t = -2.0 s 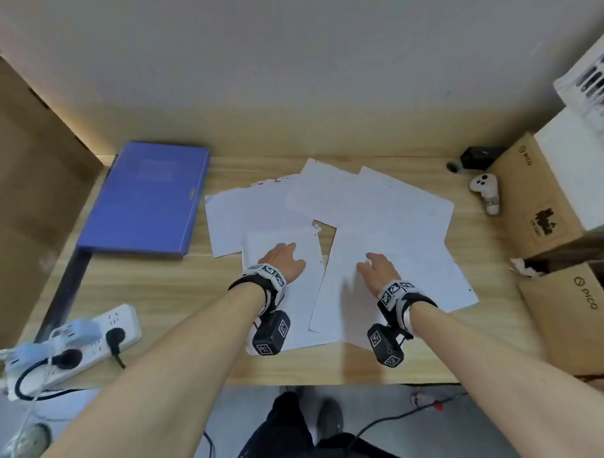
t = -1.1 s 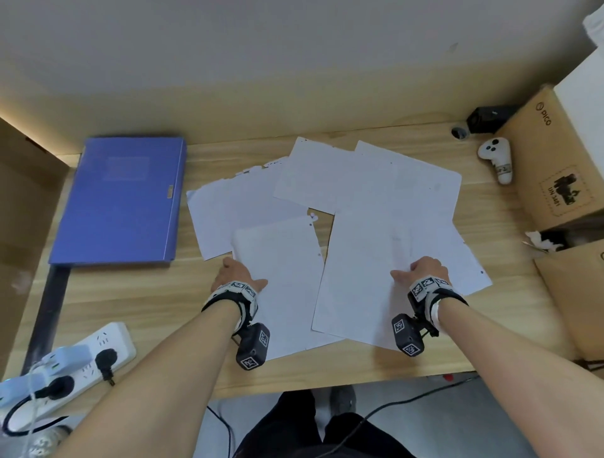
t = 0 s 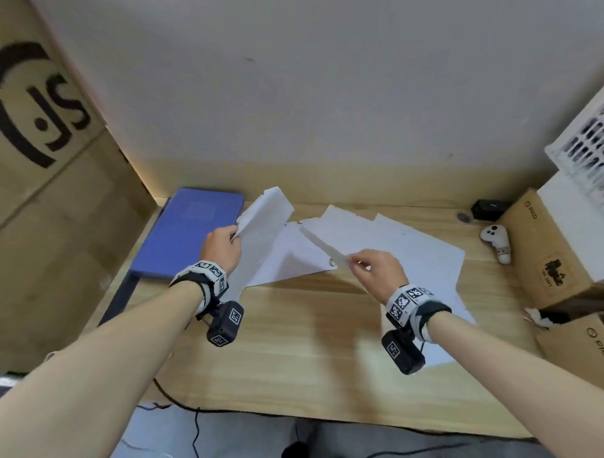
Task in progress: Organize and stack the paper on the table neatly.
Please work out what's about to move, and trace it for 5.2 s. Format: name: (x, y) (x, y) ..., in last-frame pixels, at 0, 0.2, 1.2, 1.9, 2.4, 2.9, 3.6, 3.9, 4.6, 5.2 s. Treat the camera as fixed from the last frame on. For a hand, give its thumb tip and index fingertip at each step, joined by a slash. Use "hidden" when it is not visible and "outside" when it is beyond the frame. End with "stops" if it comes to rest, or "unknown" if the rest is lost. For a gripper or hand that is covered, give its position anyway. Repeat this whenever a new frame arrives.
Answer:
creased white sheet with small table: (255, 238) (263, 252) (283, 323) (322, 319) (328, 327) (322, 321) (317, 326) stops
white printed sheet: (327, 247) (331, 287) (353, 295) (353, 295) hidden hidden hidden hidden hidden hidden
white text sheet with torn edge: (294, 255) (294, 255) (294, 255) (294, 255) (294, 255) (292, 204) (308, 185) (309, 164) (314, 189) (294, 203)
white sheet with paragraphs of text: (347, 231) (347, 231) (347, 231) (347, 231) (347, 231) (347, 231) (347, 232) (350, 221) (376, 225) (320, 257)
left hand: (233, 239)/(233, 249) (239, 258)/(232, 270) (304, 339)/(297, 331) (306, 278)/(301, 283) (281, 309)/(273, 316) (276, 278)/(281, 253) (275, 252)/(280, 251) (281, 225)/(278, 225) (292, 221)/(296, 231) (296, 247)/(299, 249)
right hand: (350, 261)/(346, 265) (326, 315)/(323, 319) (334, 328)/(333, 322) (349, 319)/(358, 322) (341, 299)/(340, 302) (333, 301)/(338, 282) (371, 261)/(365, 254) (369, 240)/(373, 242) (408, 222)/(403, 229) (346, 259)/(346, 263)

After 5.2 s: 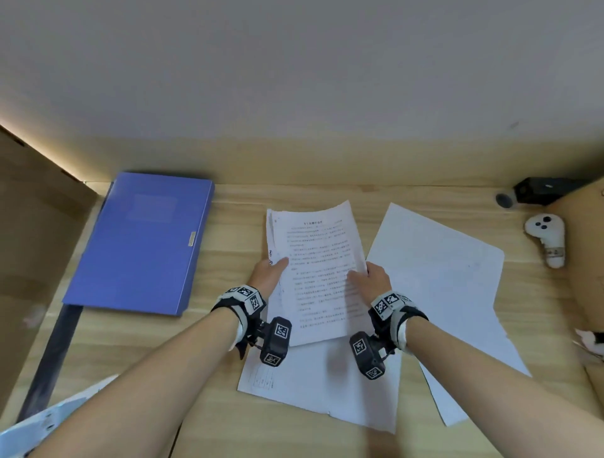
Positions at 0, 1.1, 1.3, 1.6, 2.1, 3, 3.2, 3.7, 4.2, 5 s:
white sheet with paragraphs of text: (318, 274) (334, 326) (328, 351) (327, 361) (318, 335) (320, 265) stops
white sheet with printed table form: (436, 260) (436, 260) (436, 260) (436, 260) (436, 260) (436, 260) (436, 260) (438, 250) (449, 189) (360, 276)
white sheet with printed map: (467, 354) (467, 354) (467, 354) (467, 354) (467, 354) (467, 354) (467, 354) (456, 329) (480, 300) (411, 219)
left hand: (286, 262)/(290, 261) (249, 268)/(255, 275) (252, 287)/(256, 292) (270, 325)/(273, 319) (277, 281)/(279, 270) (324, 252)/(320, 252) (370, 255)/(378, 244) (384, 259)/(391, 257) (390, 201)/(394, 204) (311, 272)/(317, 272)
right hand: (352, 274)/(352, 276) (363, 285)/(368, 290) (342, 310)/(357, 309) (331, 327)/(331, 298) (333, 306)/(340, 300) (425, 274)/(428, 274) (471, 298)/(482, 294) (475, 316)/(489, 314) (511, 295)/(514, 307) (430, 262)/(422, 255)

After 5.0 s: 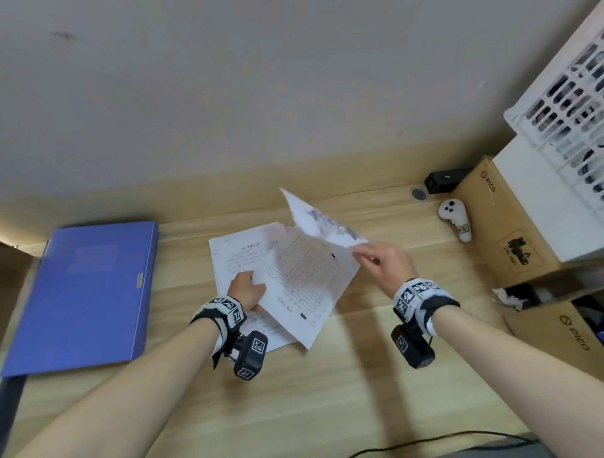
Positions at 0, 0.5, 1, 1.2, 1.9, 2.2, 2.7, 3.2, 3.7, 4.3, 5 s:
white sheet with printed table form: (304, 281) (293, 248) (293, 249) (278, 266) (232, 265) (216, 286) (198, 244) (212, 221) (250, 320) (273, 303) (266, 284)
white sheet with printed map: (323, 222) (308, 282) (314, 289) (311, 291) (340, 294) (340, 293) (321, 305) (327, 305) (323, 283) hidden hidden
left hand: (260, 288)/(267, 287) (248, 300)/(253, 300) (258, 294)/(256, 287) (257, 293)/(256, 286) (168, 248)/(177, 249) (145, 255)/(157, 257) (121, 231)/(133, 234) (133, 222)/(146, 218) (200, 259)/(202, 271) (244, 249)/(236, 255) (223, 284)/(216, 282)
right hand: (355, 256)/(349, 251) (323, 318)/(317, 316) (312, 284)/(315, 275) (304, 282)/(299, 257) (361, 251)/(356, 255) (357, 251)/(348, 250) (341, 257)/(335, 257) (350, 257)/(343, 258) (336, 249)/(334, 256) (288, 258)/(288, 267) (291, 269)/(303, 256)

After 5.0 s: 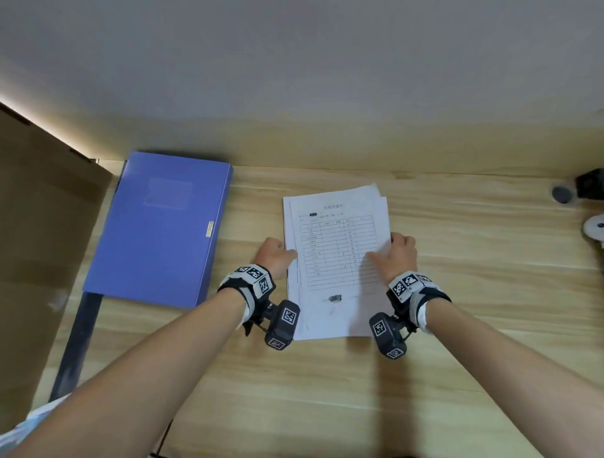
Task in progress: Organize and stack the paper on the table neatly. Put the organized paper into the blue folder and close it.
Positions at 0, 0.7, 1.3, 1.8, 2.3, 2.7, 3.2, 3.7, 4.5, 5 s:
white sheet with printed table form: (338, 263) (337, 226) (356, 267) (358, 320) (395, 326) (421, 320) (434, 314) (442, 319) (444, 303) (444, 303)
blue box folder: (160, 228) (160, 228) (160, 228) (160, 228) (160, 228) (160, 228) (160, 228) (160, 228) (170, 226) (185, 225)
left hand: (294, 253)/(288, 251) (302, 235)/(301, 219) (322, 260)/(318, 227) (321, 318)/(319, 296) (349, 320)/(346, 314) (386, 308)/(383, 310) (398, 303)/(396, 301) (361, 287)/(358, 279) (133, 237)/(116, 218) (121, 236)/(115, 220)
right hand: (371, 255)/(388, 241) (379, 240)/(386, 226) (398, 268)/(403, 239) (382, 335)/(395, 300) (428, 312)/(436, 300) (460, 300)/(462, 293) (478, 294)/(481, 289) (455, 287)/(481, 263) (219, 236)/(231, 225) (232, 249)/(230, 232)

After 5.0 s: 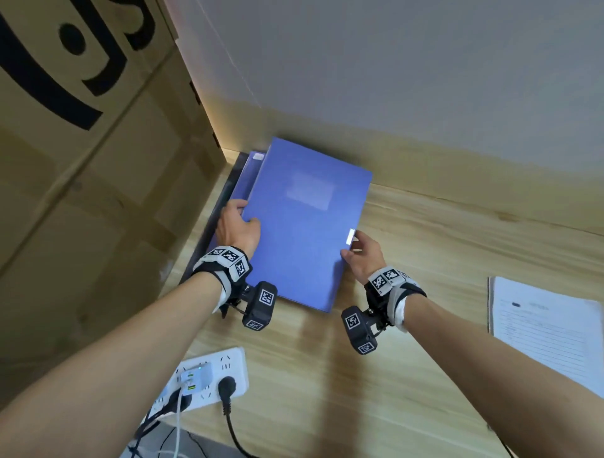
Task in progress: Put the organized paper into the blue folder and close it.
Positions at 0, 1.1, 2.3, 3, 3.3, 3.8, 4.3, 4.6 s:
blue box folder: (297, 222) (417, 317) (441, 328) (409, 323) (397, 307) (399, 289) stops
left hand: (251, 220)/(245, 204) (394, 310)/(377, 290) (500, 337)/(481, 339) (329, 297)/(357, 224) (332, 304)/(336, 262) (338, 284)/(338, 250) (416, 284)/(413, 256) (508, 326)/(508, 316)
right hand: (345, 254)/(343, 237) (490, 349)/(488, 337) (484, 340)/(470, 319) (444, 364)/(455, 301) (448, 357)/(463, 295) (452, 346)/(469, 285) (524, 341)/(545, 316) (584, 371)/outside

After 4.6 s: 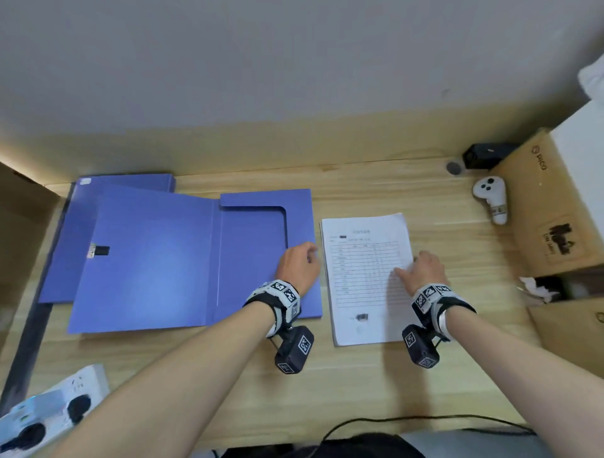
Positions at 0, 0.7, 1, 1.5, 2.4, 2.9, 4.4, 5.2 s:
white sheet with printed table form: (370, 279) (374, 277) (379, 275) (354, 243) (183, 251) (162, 256) (257, 251) (254, 255)
blue box folder: (236, 262) (236, 262) (236, 262) (236, 262) (247, 263) (238, 258) (227, 258) (220, 262)
left hand: (310, 255)/(316, 248) (346, 280)/(336, 276) (349, 276)/(336, 265) (319, 254)/(311, 265) (157, 269)/(157, 267) (133, 274)/(135, 277) (244, 259)/(223, 242) (199, 284)/(187, 266)
right hand: (393, 270)/(416, 264) (407, 273)/(413, 267) (411, 272)/(414, 265) (391, 236)/(394, 223) (289, 270)/(307, 241) (289, 269)/(305, 240) (295, 266)/(306, 240) (292, 270)/(301, 243)

